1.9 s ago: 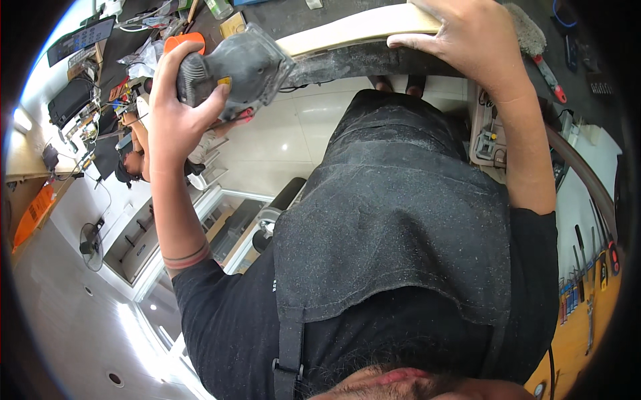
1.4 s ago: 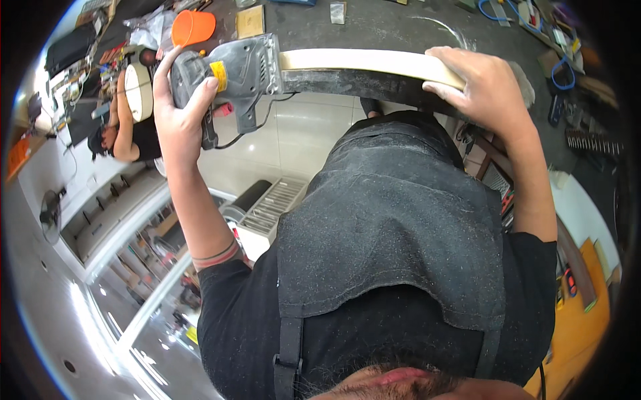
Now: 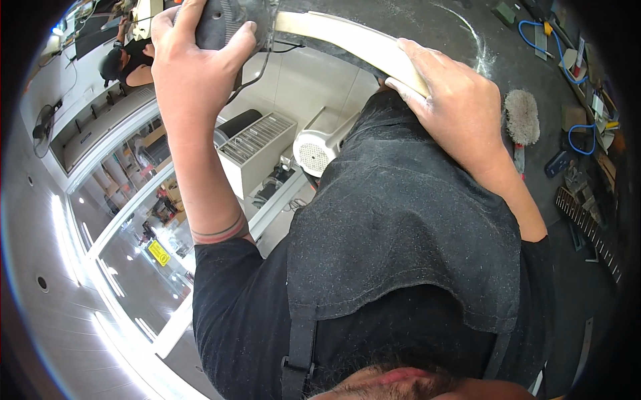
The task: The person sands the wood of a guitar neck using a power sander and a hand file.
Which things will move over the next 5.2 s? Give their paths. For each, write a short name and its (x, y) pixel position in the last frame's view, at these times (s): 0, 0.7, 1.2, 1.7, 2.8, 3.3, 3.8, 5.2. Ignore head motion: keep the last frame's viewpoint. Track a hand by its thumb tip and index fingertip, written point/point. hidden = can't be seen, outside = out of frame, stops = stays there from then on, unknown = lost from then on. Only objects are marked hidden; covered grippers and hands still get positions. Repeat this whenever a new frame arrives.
gray power sander: (232, 22) (258, 31) (248, 30) (257, 28) (271, 30) (273, 33) (260, 33) (296, 42)
pale wooden guitar neck: (356, 39) (362, 44) (359, 43) (363, 45) (365, 49) (368, 49) (366, 48) (375, 55)
left hand: (242, 25)/outside (256, 34)/outside (251, 21)/outside (258, 17)/outside (271, 26)/outside (266, 28)/outside (253, 18)/outside (290, 36)/outside

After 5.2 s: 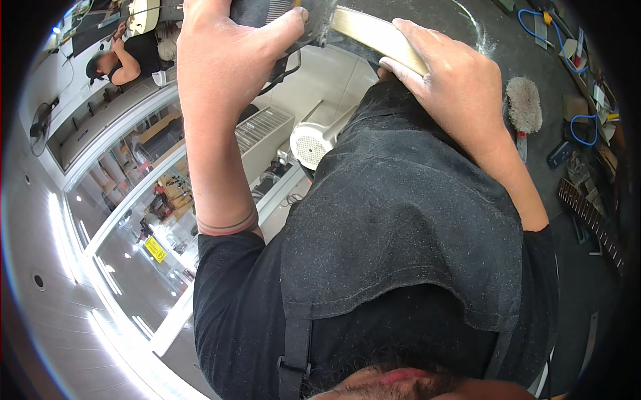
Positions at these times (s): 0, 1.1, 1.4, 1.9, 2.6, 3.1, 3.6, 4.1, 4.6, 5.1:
gray power sander: (290, 17) (296, 12) (291, 14) (287, 20) (295, 26) (292, 28) (245, 39) (235, 25) stops
pale wooden guitar neck: (373, 33) (378, 34) (373, 33) (373, 34) (382, 38) (377, 38) (365, 30) (348, 22) stops
left hand: (284, 10)/outside (309, 12)/outside (305, 14)/outside (300, 20)/outside (294, 17)/outside (293, 19)/outside (232, 55)/outside (219, 40)/outside (231, 41)/outside (225, 35)/outside
right hand: (395, 63)/(402, 24) (396, 63)/(404, 27) (393, 65)/(402, 27) (395, 65)/(404, 28) (394, 65)/(407, 29) (393, 67)/(404, 30) (399, 63)/(405, 26) (391, 58)/(411, 34) stops

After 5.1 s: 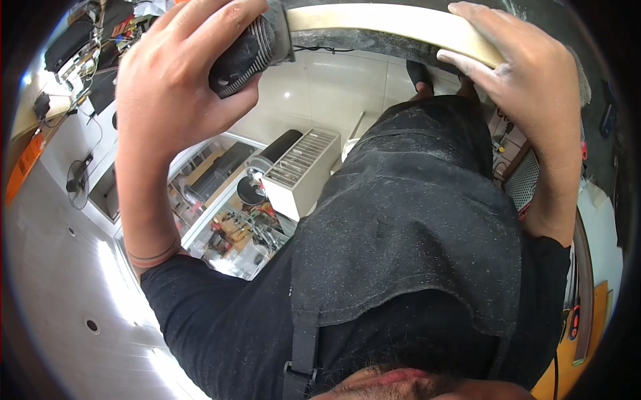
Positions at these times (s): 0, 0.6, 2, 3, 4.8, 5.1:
gray power sander: (255, 48) (242, 50) (290, 51) (289, 57) (289, 73) (279, 71)
pale wooden guitar neck: (393, 19) (391, 17) (407, 20) (411, 24) (408, 26) (405, 25)
left hand: (242, 64)/(274, 1) (227, 74)/(240, 19) (271, 69)/(309, 6) (265, 83)/(302, 22) (272, 99)/(311, 38) (257, 94)/(285, 37)
right hand: (444, 58)/(462, 21) (456, 51)/(467, 13) (452, 51)/(465, 11) stops

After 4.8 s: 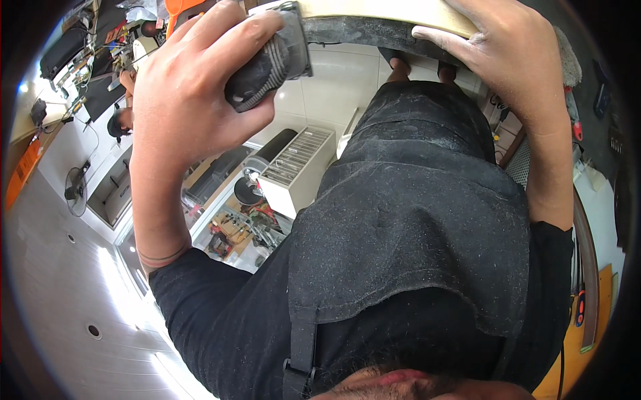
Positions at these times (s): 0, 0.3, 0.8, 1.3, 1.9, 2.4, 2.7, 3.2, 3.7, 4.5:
gray power sander: (272, 56) (263, 56) (235, 36) (235, 36) (292, 30) (283, 29) (294, 30) (287, 29) (296, 30) (305, 26)
left hand: (257, 82)/(292, 21) (244, 80)/(268, 23) (211, 65)/(210, 21) (214, 60)/(205, 18) (268, 53)/(273, 4) (263, 51)/(261, 8) (277, 47)/(277, 2) (274, 46)/(271, 5) (282, 42)/(281, 3) (292, 39)/outside
right hand: (433, 29)/outside (433, 31)/(446, 0) (430, 35)/(453, 12) (427, 38)/(444, 8) (432, 42)/(451, 19) (432, 37)/(463, 24) (434, 39)/(463, 25) (433, 38)/(462, 24) (432, 37)/(459, 21) (431, 36)/(457, 20)

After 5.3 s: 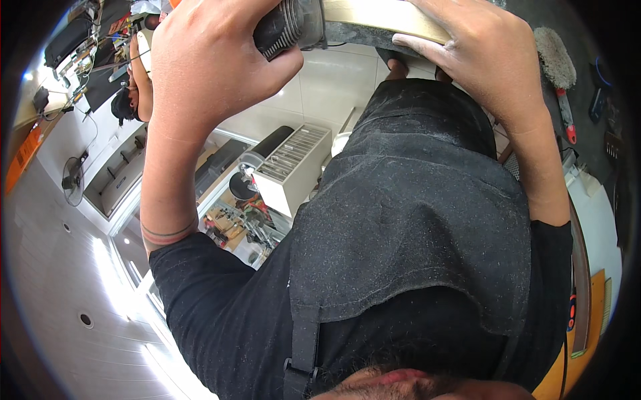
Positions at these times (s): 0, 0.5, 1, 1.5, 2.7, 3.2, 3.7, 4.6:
gray power sander: (295, 25) (298, 27) (300, 24) (298, 22) (303, 22) (305, 21) (308, 20) (308, 10)
pale wooden guitar neck: (379, 13) (378, 12) (381, 12) hidden (386, 18) (389, 18) (394, 19) (388, 19)
left hand: (281, 39)/outside (287, 36)/outside (290, 36)/outside (287, 36)/outside (287, 32)/outside (293, 28)/outside (296, 29)/outside outside

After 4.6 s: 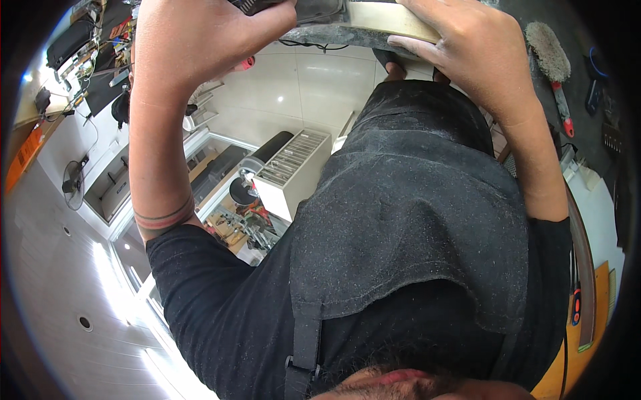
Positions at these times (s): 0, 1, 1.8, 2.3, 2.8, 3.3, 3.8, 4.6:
gray power sander: (306, 9) (317, 6) (316, 3) (319, 0) (317, 0) (322, 1) (288, 6) (288, 20)
pale wooden guitar neck: (383, 17) (371, 13) (369, 11) (370, 11) (368, 12) (369, 13) (372, 11) (374, 7)
left hand: outside outside outside outside outside outside (276, 7)/outside (279, 31)/outside
right hand: (407, 39)/(432, 21) (409, 37)/(426, 12) (405, 33)/(422, 8) (407, 33)/(421, 6) (406, 34)/(423, 9) (408, 35)/(430, 16) stops

